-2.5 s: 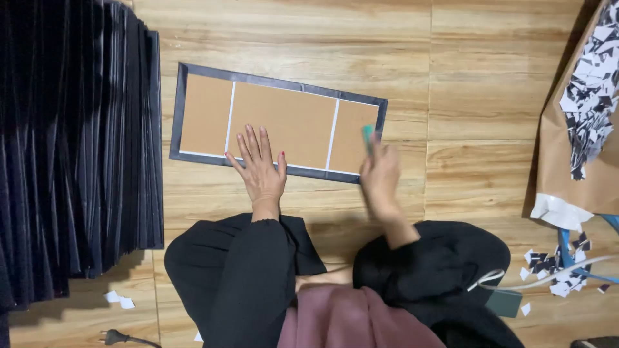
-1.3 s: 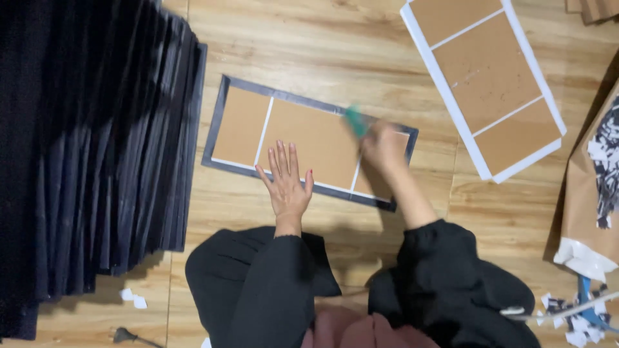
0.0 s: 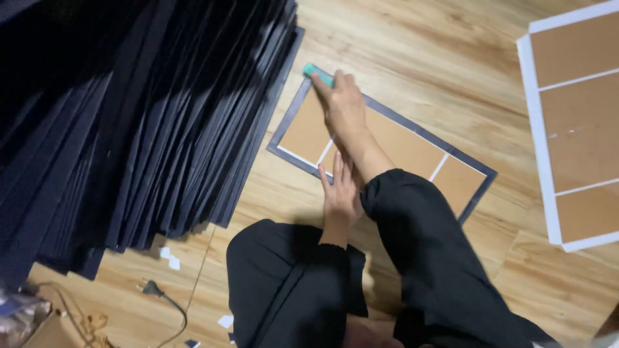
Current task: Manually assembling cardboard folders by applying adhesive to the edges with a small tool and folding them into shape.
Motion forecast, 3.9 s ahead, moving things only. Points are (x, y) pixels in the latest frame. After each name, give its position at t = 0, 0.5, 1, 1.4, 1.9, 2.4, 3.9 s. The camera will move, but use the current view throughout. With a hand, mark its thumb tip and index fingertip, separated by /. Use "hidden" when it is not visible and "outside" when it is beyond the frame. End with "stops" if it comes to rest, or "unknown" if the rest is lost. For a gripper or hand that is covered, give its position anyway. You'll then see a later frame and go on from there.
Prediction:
cardboard folder with black edges: (379, 147) (383, 155) (383, 159) (382, 160) (377, 160) (380, 144) (378, 143)
small green tool: (319, 75) (405, 120) (497, 195) (456, 238) (399, 180) (324, 78) (319, 83)
left hand: (356, 189)/(357, 160) (374, 188)/(362, 158) (373, 190)/(362, 160) (372, 190)/(359, 161) (370, 190)/(358, 159) (362, 180)/(359, 158) (367, 186)/(358, 162)
right hand: (320, 92)/(312, 78) (406, 136)/(414, 114) (495, 213)/(504, 193) (466, 255)/(459, 242) (412, 195)/(409, 172) (326, 99)/(330, 79) (330, 105)/(326, 87)

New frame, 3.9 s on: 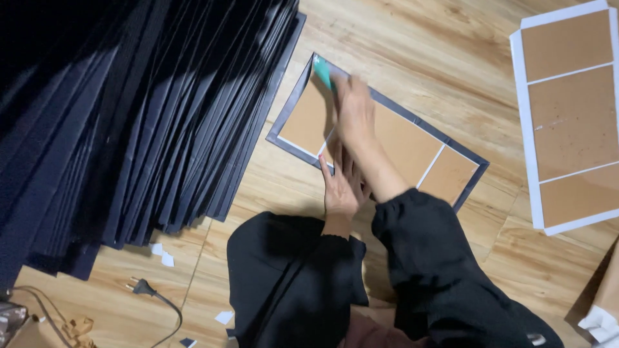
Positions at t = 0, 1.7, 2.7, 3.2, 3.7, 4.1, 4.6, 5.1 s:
cardboard folder with black edges: (379, 136) (379, 151) (517, 118) hidden hidden hidden hidden hidden
cardboard folder with white flaps: (574, 121) (574, 121) (574, 121) (557, 119) (529, 139) (465, 147) (405, 144) (395, 147)
small green tool: (324, 73) (423, 125) outside (583, 199) (508, 218) (462, 258) (538, 218) (536, 231)
left hand: (368, 180)/(358, 156) (379, 173)/(366, 137) (529, 93)/(527, 84) unknown
right hand: (334, 96)/(331, 78) (425, 145)/(422, 130) outside/(583, 248) (558, 198)/(590, 183) (485, 212)/(495, 211) (443, 235)/(440, 221) (517, 210)/(534, 215) (437, 213)/(462, 209)

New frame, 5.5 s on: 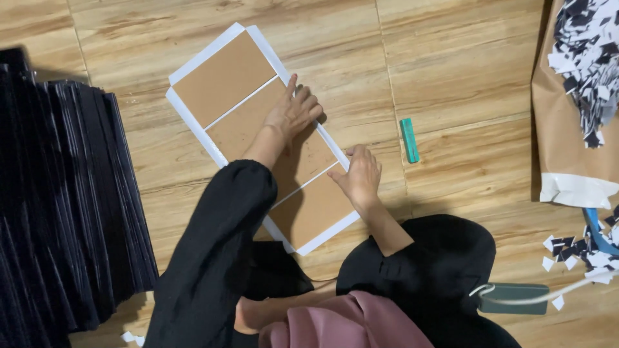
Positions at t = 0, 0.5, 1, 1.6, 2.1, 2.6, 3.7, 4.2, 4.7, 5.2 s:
cardboard folder with white flaps: (272, 141) (263, 139) (258, 138) (260, 141) (260, 144) (263, 149) (257, 145) (266, 155) stops
small green tool: (409, 140) (409, 140) (409, 140) (310, 144) (335, 197) (304, 184) (282, 151) (269, 98) (266, 123) (229, 75)
left hand: (286, 140)/(310, 110) (275, 142)/(278, 94) (310, 167)/(308, 128) (289, 155)/(298, 133) (288, 158)/(296, 131) (283, 157)/(286, 125) (278, 146)/(280, 115) (265, 132)/(268, 105) (260, 126)/(265, 104) (259, 122)/(262, 105)
right hand: (329, 176)/(348, 153) (335, 173)/(333, 144) (328, 181)/(324, 159) (319, 153)/(317, 141) (344, 198)/(346, 196) (315, 184)/(316, 183) (297, 158)/(293, 152) (282, 109)/(277, 93) (283, 129)/(283, 124) (247, 86)/(244, 74)

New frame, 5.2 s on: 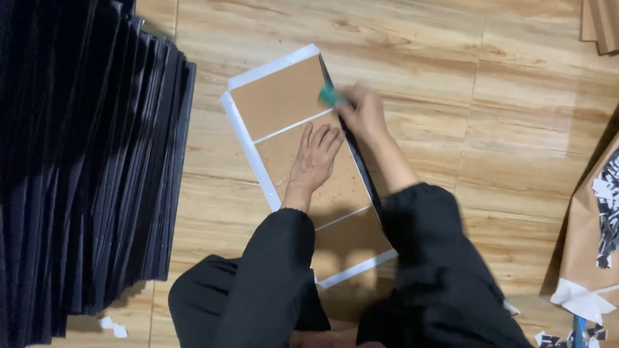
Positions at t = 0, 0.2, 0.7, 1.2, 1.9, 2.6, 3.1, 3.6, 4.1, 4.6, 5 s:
small green tool: (332, 97) (331, 91) (340, 68) (328, 58) (331, 70) (324, 116) (329, 122) (315, 67) (356, 134) (383, 163) (362, 177)
left hand: (334, 148)/(343, 133) (336, 148)/(340, 138) (340, 153)/(351, 132) (337, 154)/(347, 133) (339, 153)/(347, 136) (342, 152)/(337, 146) (343, 155)/(334, 152) (340, 150)/(337, 142) (336, 147)/(347, 122) (340, 160)/(361, 141) (338, 157)/(365, 131)
right hand: (335, 109)/(338, 96) (333, 105)/(336, 93) (339, 83)/(345, 70) (334, 70)/(336, 57) (329, 86)/(334, 72) (328, 127)/(330, 115) (332, 133)/(335, 122) (325, 80)/(323, 67) (356, 144)/(360, 134) (374, 171)/(382, 163) (364, 184)/(367, 177)

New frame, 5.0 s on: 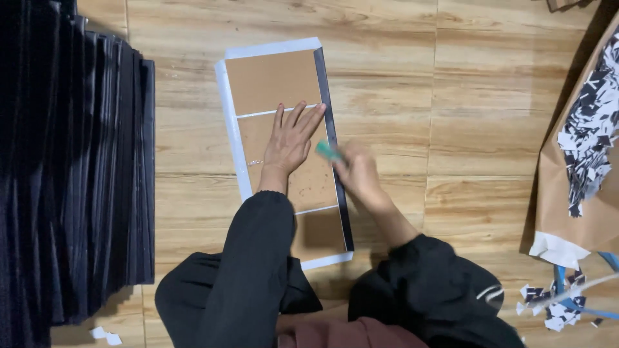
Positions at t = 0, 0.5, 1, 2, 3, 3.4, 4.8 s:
cardboard folder with white flaps: (286, 159) (284, 157) (283, 163) (278, 161) (284, 171) (282, 172) outside
small green tool: (330, 154) (332, 155) (317, 140) (307, 90) (336, 227) (344, 239) hidden
left hand: (304, 138)/(325, 107) (301, 131)/(312, 103) (299, 131)/(306, 100) (287, 122)/(291, 94) (320, 226)/(303, 171) (317, 224)/(301, 172) (416, 340)/outside
right hand: (332, 161)/(334, 154) (333, 162)/(336, 154) (318, 151)/(320, 139) (310, 105)/(312, 96) (340, 246)/(343, 238) (351, 261)/(353, 252) (439, 221)/(470, 221)

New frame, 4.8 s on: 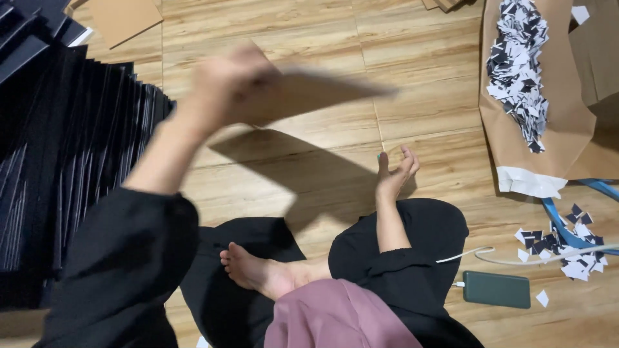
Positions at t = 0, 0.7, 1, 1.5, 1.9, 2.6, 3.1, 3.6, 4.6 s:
cardboard folder with white flaps: (300, 95) (282, 157) (281, 156) (281, 151) (286, 156) (281, 153) (277, 150) (278, 149) (291, 148)
left hand: (263, 81)/(276, 79) (240, 148)/(206, 136) (276, 198)/(254, 168) (297, 205)/(300, 172) (293, 157)/(312, 140) (286, 162)/(310, 140) (316, 173)/(315, 146) (316, 167)/(316, 143) (330, 173)/(323, 142)
right hand: (383, 155)/(402, 147) (361, 165)/(355, 177) (341, 195)/(356, 178) (337, 198)/(348, 178) (329, 187)/(340, 165) (329, 188)/(325, 156) (329, 194)/(327, 165) (324, 199)/(327, 192) (379, 172)/(384, 156)

